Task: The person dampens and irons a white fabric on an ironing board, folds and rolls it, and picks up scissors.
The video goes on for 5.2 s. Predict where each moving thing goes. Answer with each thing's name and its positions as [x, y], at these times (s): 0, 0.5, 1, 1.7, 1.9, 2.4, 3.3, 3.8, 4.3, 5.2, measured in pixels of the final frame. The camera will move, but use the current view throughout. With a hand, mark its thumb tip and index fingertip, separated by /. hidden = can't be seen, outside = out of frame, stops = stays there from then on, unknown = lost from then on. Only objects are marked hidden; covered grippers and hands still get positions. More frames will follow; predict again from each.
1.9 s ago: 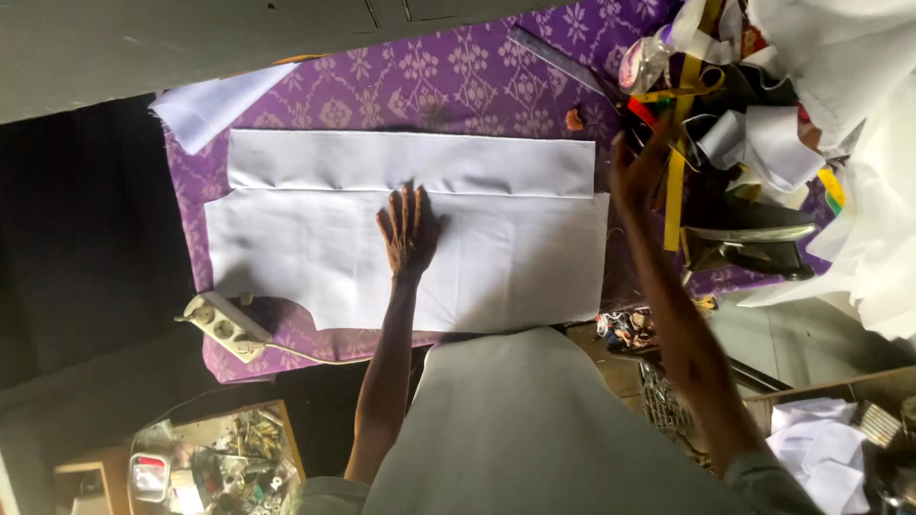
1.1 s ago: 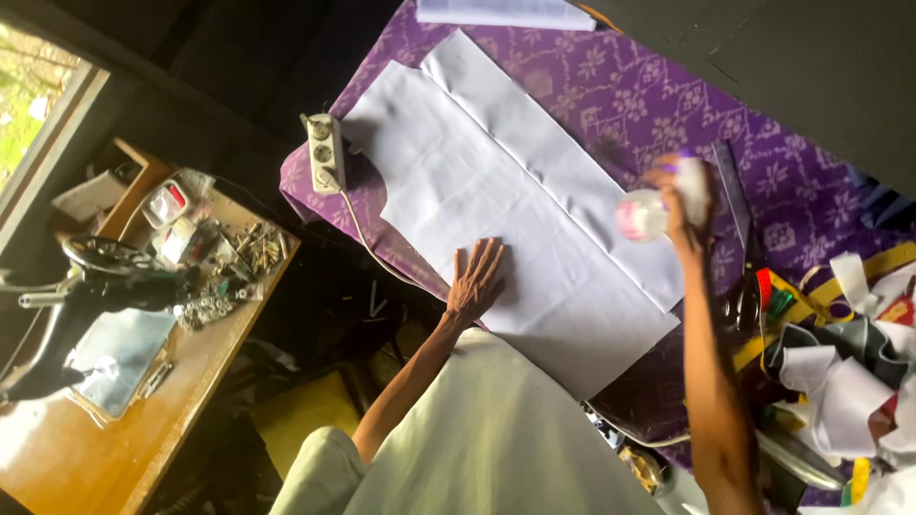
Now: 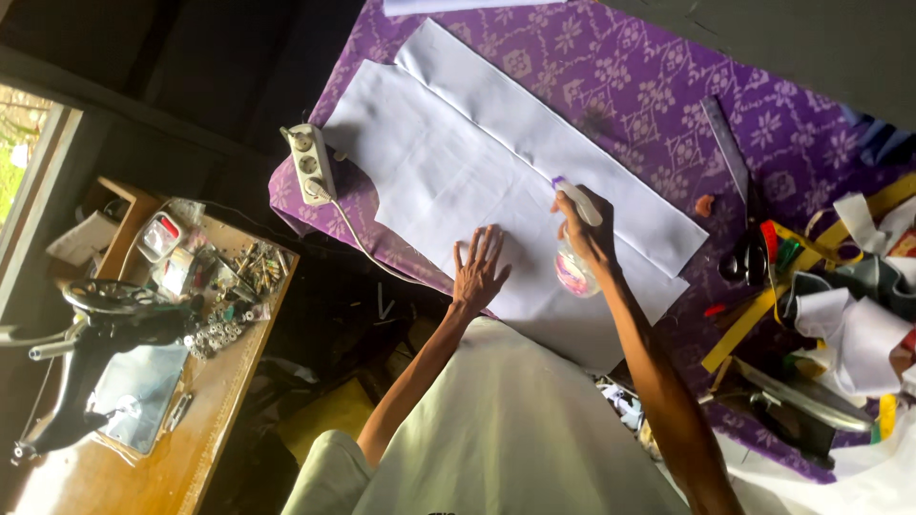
clear spray bottle with pink label: [577, 255] [620, 318] [656, 391] [654, 401] [643, 360] [565, 262] [599, 280] [649, 373] [814, 234] [834, 213]
left hand: [510, 268]/[504, 233] [518, 245]/[512, 222] [568, 247]/[571, 218] [612, 263]/[621, 227] [573, 244]/[573, 214] [494, 229]/[478, 198] [495, 229]/[480, 197] [502, 234]/[490, 201] [607, 253]/[617, 218] [616, 265]/[629, 224]
right hand: [560, 190]/[558, 202] [629, 261]/[620, 269] [685, 339]/[665, 347] [694, 354]/[684, 350] [658, 314]/[654, 314] [554, 202]/[549, 211] [584, 224]/[580, 236] [662, 320]/[653, 330] [888, 221]/outside [620, 271]/[649, 246]

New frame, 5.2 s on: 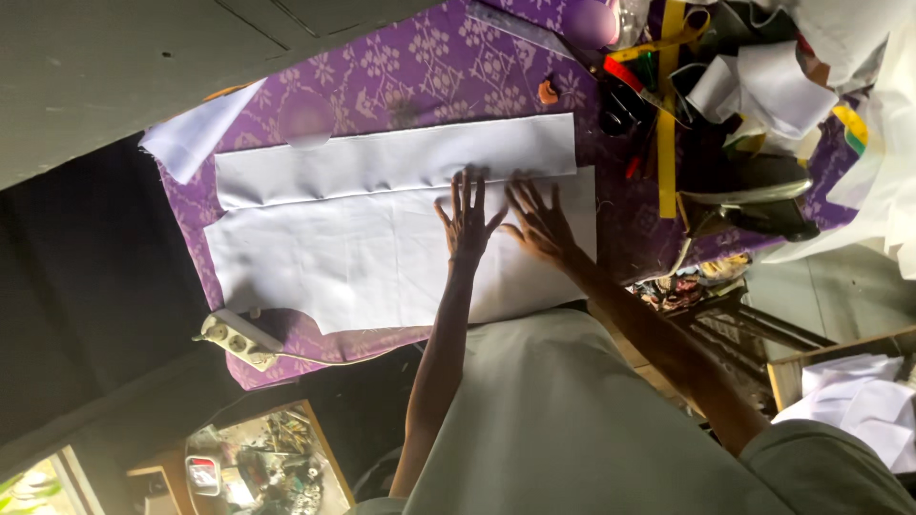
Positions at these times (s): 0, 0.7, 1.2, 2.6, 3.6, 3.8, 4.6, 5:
corded metal clothes iron: [747, 207] [747, 207] [759, 202] [518, 175] [514, 176] [514, 177] [540, 182] [543, 180]
left hand: [505, 215]/[482, 178] [554, 220]/[545, 179] [579, 237]/[563, 187] [475, 216]/[448, 193] [466, 208]/[443, 182] [468, 207]/[442, 183] unknown
right hand: [506, 223]/[507, 186] [687, 235]/[737, 231] [764, 220]/[798, 216] [501, 190]/[508, 160] [495, 188]/[511, 163] [496, 190]/[510, 162] [526, 196]/[538, 161] [527, 195]/[539, 160]

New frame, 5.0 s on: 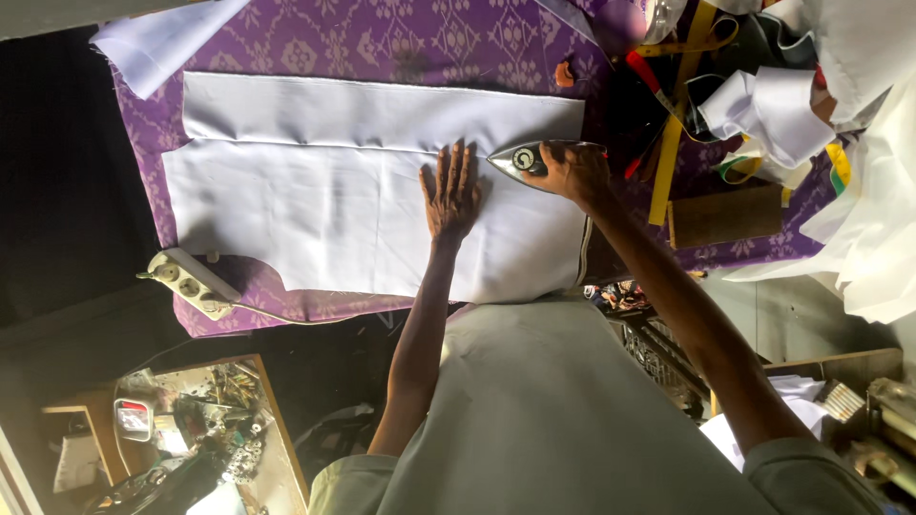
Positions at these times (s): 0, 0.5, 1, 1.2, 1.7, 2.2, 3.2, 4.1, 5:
corded metal clothes iron: [544, 164] [544, 166] [553, 181] [567, 186] [642, 227] [619, 155] [445, 178] [401, 152] [373, 150]
left hand: [478, 184]/[470, 147] [477, 185]/[467, 148] [478, 186]/[470, 150] [481, 186]/[472, 151] [535, 220]/[537, 200] [545, 314]/[556, 329] [394, 215]/[380, 208] [324, 167]/[293, 147] [284, 146]/[242, 134]
right hand: [525, 177]/[543, 144] [522, 175]/[543, 153] [525, 178]/[558, 177] [544, 179]/[577, 182] [627, 221]/[648, 229] [620, 150]/[630, 145] [425, 184]/[452, 165] [377, 159]/[404, 141] [355, 159]/[371, 131]

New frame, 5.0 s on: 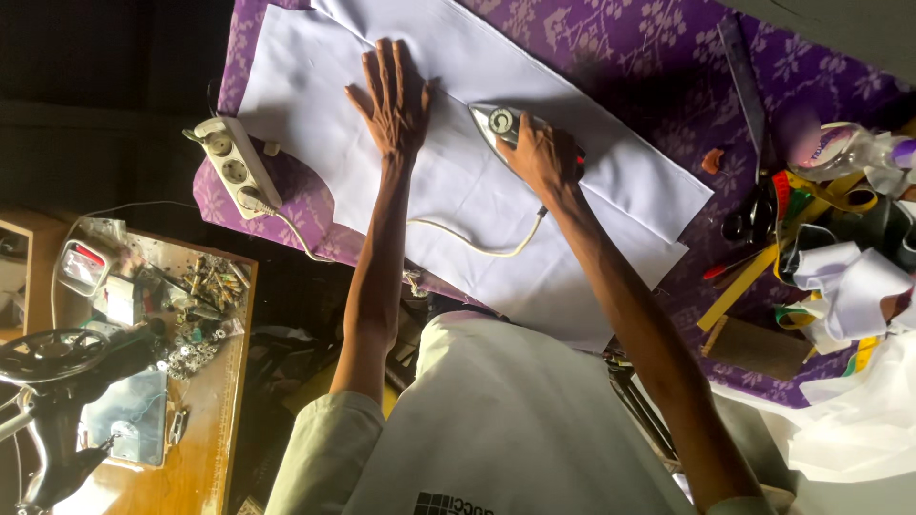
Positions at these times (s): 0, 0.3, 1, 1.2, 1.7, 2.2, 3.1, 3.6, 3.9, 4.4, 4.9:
corded metal clothes iron: [520, 139] [536, 161] [587, 187] [616, 200] [656, 187] [567, 167] [629, 207] [676, 197] [689, 205] [683, 261] [707, 241]
left hand: [430, 82]/[396, 46] [454, 108]/[441, 72] [515, 168]/[529, 129] [522, 172]/[532, 132] [554, 186]/[564, 149] [503, 159]/[495, 121] [549, 187]/[562, 152] [613, 222]/[627, 191] [612, 224]/[635, 197] [626, 241]/[655, 212] [652, 255]/[689, 233]
right hand: [498, 138]/[527, 119] [512, 159]/[541, 158] [558, 184]/[601, 161] [591, 200]/[629, 182] [632, 180]/[667, 180] [545, 164]/[574, 137] [610, 198]/[645, 187] [662, 179]/[697, 188] [681, 187]/[711, 198] [682, 247]/[698, 259] [699, 229]/[725, 244]

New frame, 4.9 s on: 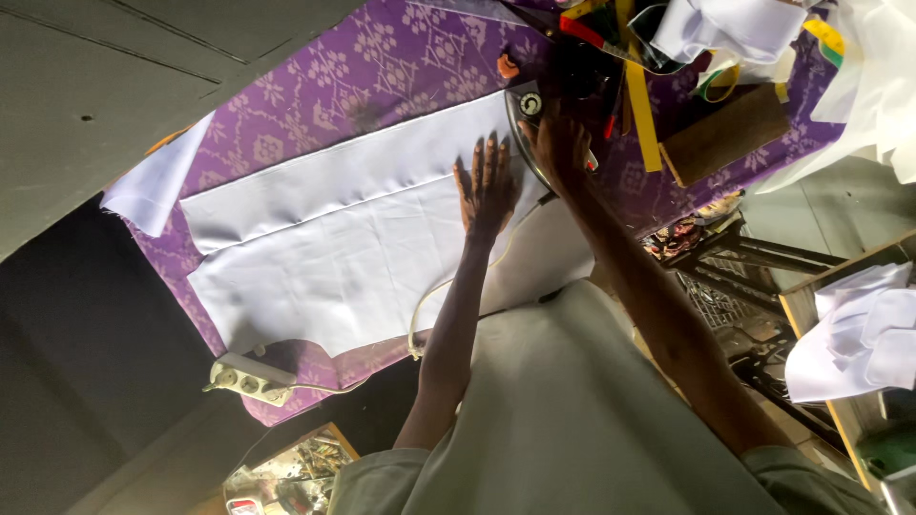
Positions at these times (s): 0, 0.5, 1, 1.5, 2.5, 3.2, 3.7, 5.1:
corded metal clothes iron: [538, 129] [551, 129] [532, 155] [452, 174] [351, 213] [314, 228] [267, 237] [226, 246]
left hand: [514, 180]/[507, 144] [515, 182]/[512, 144] [480, 186]/[463, 156] [424, 220]/[395, 200] [301, 250]/[270, 243] [258, 256]/[225, 254] [245, 269]/[212, 266] [212, 285]/[181, 282]
right hand: [523, 129]/[553, 116] [535, 123]/[564, 117] [518, 152]/[539, 132] [438, 197]/[437, 161] [336, 230]/[337, 195] [298, 242]/[305, 214] [253, 250]/[253, 218] [213, 260]/[205, 227]

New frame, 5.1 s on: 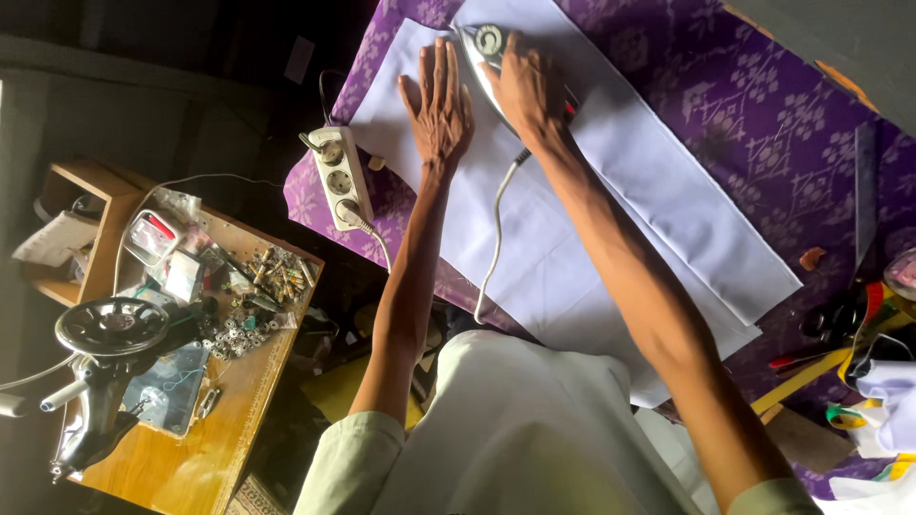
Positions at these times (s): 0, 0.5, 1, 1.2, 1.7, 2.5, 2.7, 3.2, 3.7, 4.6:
corded metal clothes iron: [505, 69] [496, 56] [506, 64] [531, 90] [583, 120] [597, 173] [598, 156] [627, 186] [694, 195] [691, 245]
left hand: [461, 88]/[448, 47] [459, 91]/[447, 49] [462, 88]/[450, 48] [465, 88]/[452, 47] [516, 83]/[497, 40] [529, 101]/[530, 55] [532, 100]/[530, 59] [553, 107]/[538, 61] [586, 162]/[587, 122] [609, 203]/[623, 169]
right hand: [480, 61]/[517, 28] [468, 52]/[507, 21] [478, 56]/[517, 24] [503, 84]/[543, 54] [561, 111]/[605, 90] [576, 165]/[617, 143] [575, 147]/[613, 129] [606, 175]/[645, 158] [674, 187]/[722, 172] [672, 240]/[710, 216]

